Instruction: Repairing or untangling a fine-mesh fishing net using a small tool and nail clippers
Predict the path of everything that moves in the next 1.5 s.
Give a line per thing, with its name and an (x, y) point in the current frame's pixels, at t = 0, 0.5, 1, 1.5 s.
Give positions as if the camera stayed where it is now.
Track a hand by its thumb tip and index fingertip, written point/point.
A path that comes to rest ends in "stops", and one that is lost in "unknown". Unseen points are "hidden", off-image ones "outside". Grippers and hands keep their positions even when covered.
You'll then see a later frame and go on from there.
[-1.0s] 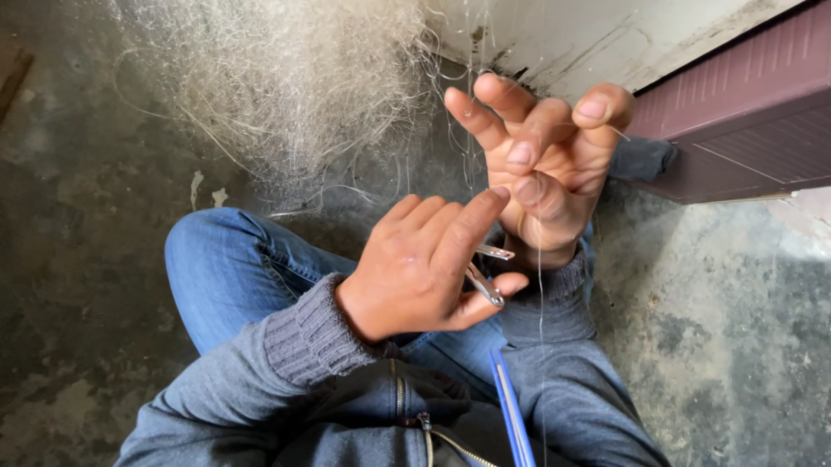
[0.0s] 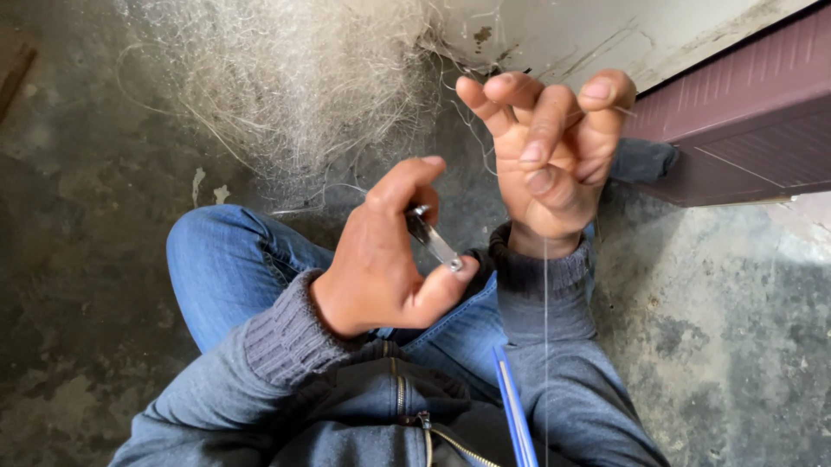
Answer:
metal nail clippers: (432, 239) (369, 72) (322, 91) (335, 118)
fine-mesh translucent fishing net: (299, 80) (268, 73) (303, 38) (298, 49)
thin nylon mending line: (545, 292) (575, 293) (595, 282) (619, 279)
left hand: (467, 260)/(434, 168) (417, 77)/(432, 55) (389, 101)/(400, 99) (396, 116)/(391, 111)
right hand: (535, 173)/(589, 103) (580, 172)/(626, 91) (603, 152)/(652, 84) (632, 153)/(693, 83)

